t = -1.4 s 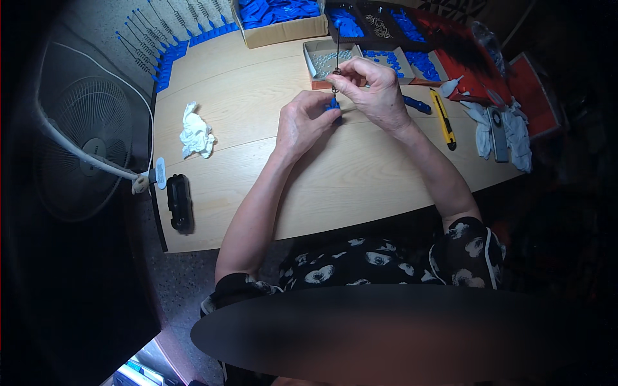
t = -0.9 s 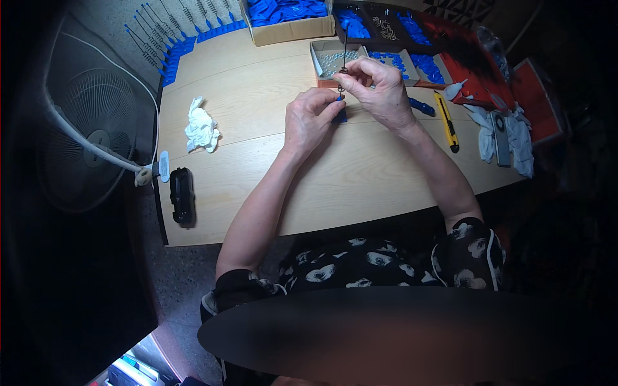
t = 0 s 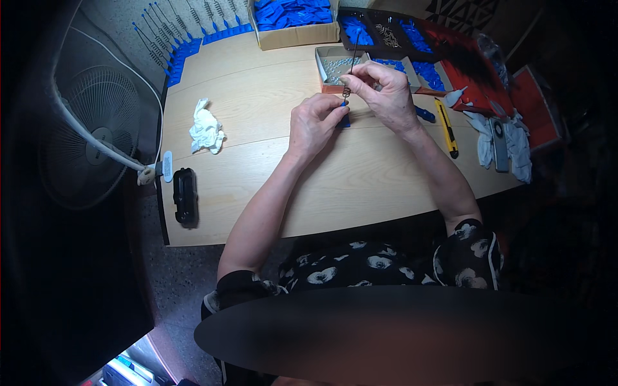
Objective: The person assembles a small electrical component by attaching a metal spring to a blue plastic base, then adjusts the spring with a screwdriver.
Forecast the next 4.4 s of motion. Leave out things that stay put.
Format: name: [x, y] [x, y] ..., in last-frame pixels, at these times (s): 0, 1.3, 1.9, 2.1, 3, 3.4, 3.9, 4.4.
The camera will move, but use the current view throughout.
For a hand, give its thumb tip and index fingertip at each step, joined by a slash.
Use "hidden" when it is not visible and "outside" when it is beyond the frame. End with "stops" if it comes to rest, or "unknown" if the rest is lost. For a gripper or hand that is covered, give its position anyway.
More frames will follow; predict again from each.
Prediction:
spring rod on blue base: [347, 92] [316, 80] [267, 59] [269, 51] stops
bunch of spring rods on blue bases: [161, 64] [161, 64] [161, 64] [161, 64] [151, 47] [153, 44] [181, 35] [222, 4]
left hand: [345, 110]/[342, 105] [314, 120]/[309, 115] [263, 59]/[256, 53] [199, 12]/[197, 14] outside outside outside outside
right hand: [345, 79]/[347, 76] [354, 99]/[356, 88] [376, 97]/[373, 97] [384, 62]/[382, 62] [367, 34]/[367, 34] unknown

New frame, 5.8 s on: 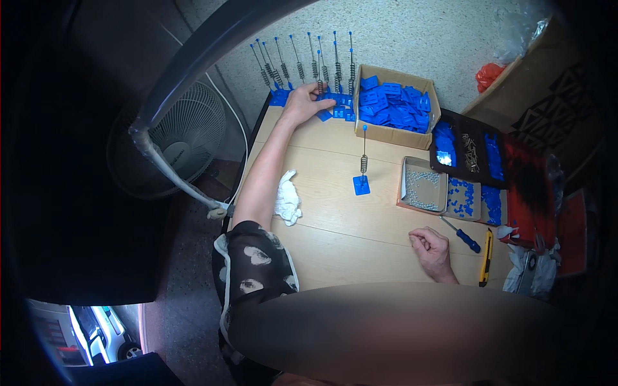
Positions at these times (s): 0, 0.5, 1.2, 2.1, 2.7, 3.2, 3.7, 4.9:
bunch of spring rods on blue bases: [270, 78] [270, 78] [270, 78] [275, 76] [254, 82] [298, 88] [303, 80] [307, 80]
crumpled white tissue: [287, 200] [287, 200] [299, 202] [303, 194] stops
left hand: [332, 102]/[327, 92] [328, 97]/[327, 93] [346, 127]/[327, 113] [290, 75]/[282, 77] [277, 77]/[270, 82] [314, 92]/[315, 90] [319, 84]/[322, 81] [315, 109]/[305, 97]
right hand: [413, 238]/[413, 235] [416, 237]/[417, 234] [410, 246]/[410, 243] [430, 228]/[431, 226] [433, 226]/[433, 224] [422, 238]/[422, 236] [427, 230]/[428, 228] [428, 236]/[429, 234]

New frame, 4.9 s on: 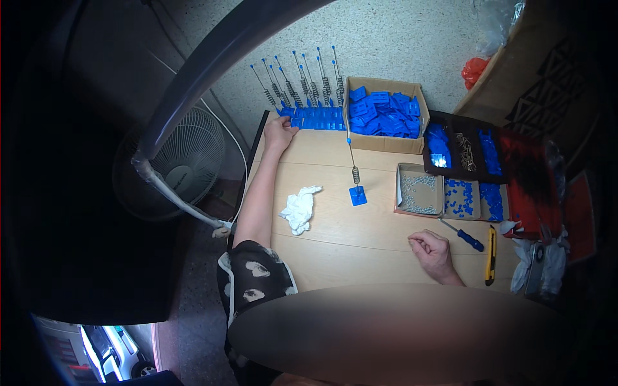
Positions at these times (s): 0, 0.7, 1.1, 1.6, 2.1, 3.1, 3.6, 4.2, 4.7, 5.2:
spring rod on blue base: [355, 176] [355, 176] [355, 176] [355, 176] [355, 176] [355, 176] [355, 176] [324, 149] [315, 116] [321, 116]
pair of spring rods on blue bases: [273, 95] [276, 90] [274, 95] [281, 137] [311, 126] [332, 116] stops
left hand: [296, 129]/[286, 117] [277, 101]/[267, 96] [274, 90]/[266, 88] [284, 136]/[284, 130] [310, 132]/[312, 123] [324, 161]/[315, 151] [321, 173]/[314, 161] [328, 181]/[326, 175] [319, 140]/[315, 135] [333, 165]/[311, 162]

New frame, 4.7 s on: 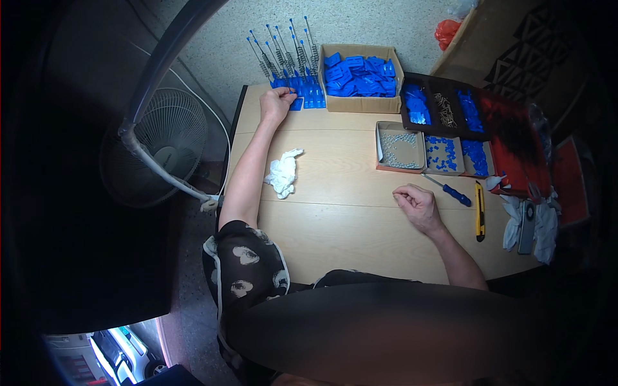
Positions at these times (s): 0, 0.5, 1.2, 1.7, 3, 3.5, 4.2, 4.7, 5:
crumpled white tissue: [282, 174] [282, 174] [282, 174] [282, 174] [261, 184] [257, 181] stops
left hand: [293, 96]/[290, 93] [308, 118]/[287, 116] [312, 110]/[299, 112] [276, 95]/[269, 78] [295, 239]/[291, 225] [398, 285]/[412, 279] [443, 259]/[451, 255] [435, 88]/[432, 80] [436, 85]/[430, 80]
right hand: [396, 196]/[397, 194] [395, 197]/[396, 195] [405, 197]/[406, 195] [405, 188]/[406, 186] [417, 260]/[416, 255] [436, 246]/[442, 245] [425, 222]/[429, 220] [443, 205]/[446, 206] [446, 204]/[447, 204]

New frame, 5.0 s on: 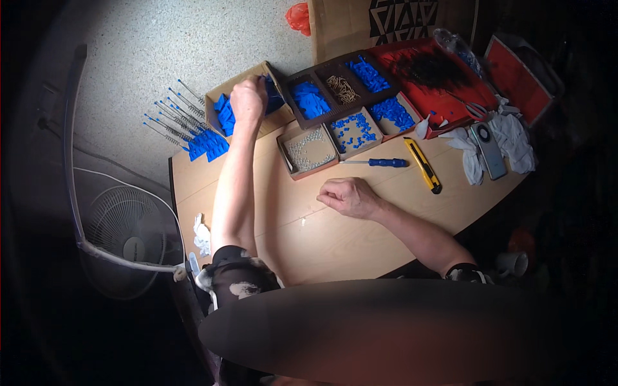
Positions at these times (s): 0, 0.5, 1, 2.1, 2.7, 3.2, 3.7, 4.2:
blue plastic base plate: hidden [311, 207] [295, 210] [247, 216] stops
blue plate with round hole: hidden hidden hidden [266, 244] [283, 215] [263, 214] [227, 213] [201, 210]
small white glue bottle: [422, 128] [422, 128] [422, 128] [422, 128] [422, 128] [420, 129] [377, 119] [282, 142]
left hand: [264, 85]/[258, 84] [278, 231]/[274, 223] [250, 230]/[241, 217] [255, 244]/[271, 232] [272, 218]/[286, 204] [252, 218]/[263, 204] [217, 219]/[227, 204] [191, 217]/[201, 201]
right hand: [322, 198]/[327, 196] [289, 115]/[291, 107] [267, 119]/[270, 111] [275, 256]/[268, 255] [358, 194]/[362, 189] [375, 155]/[383, 148] [281, 174]/[282, 154] [199, 177]/[200, 178]

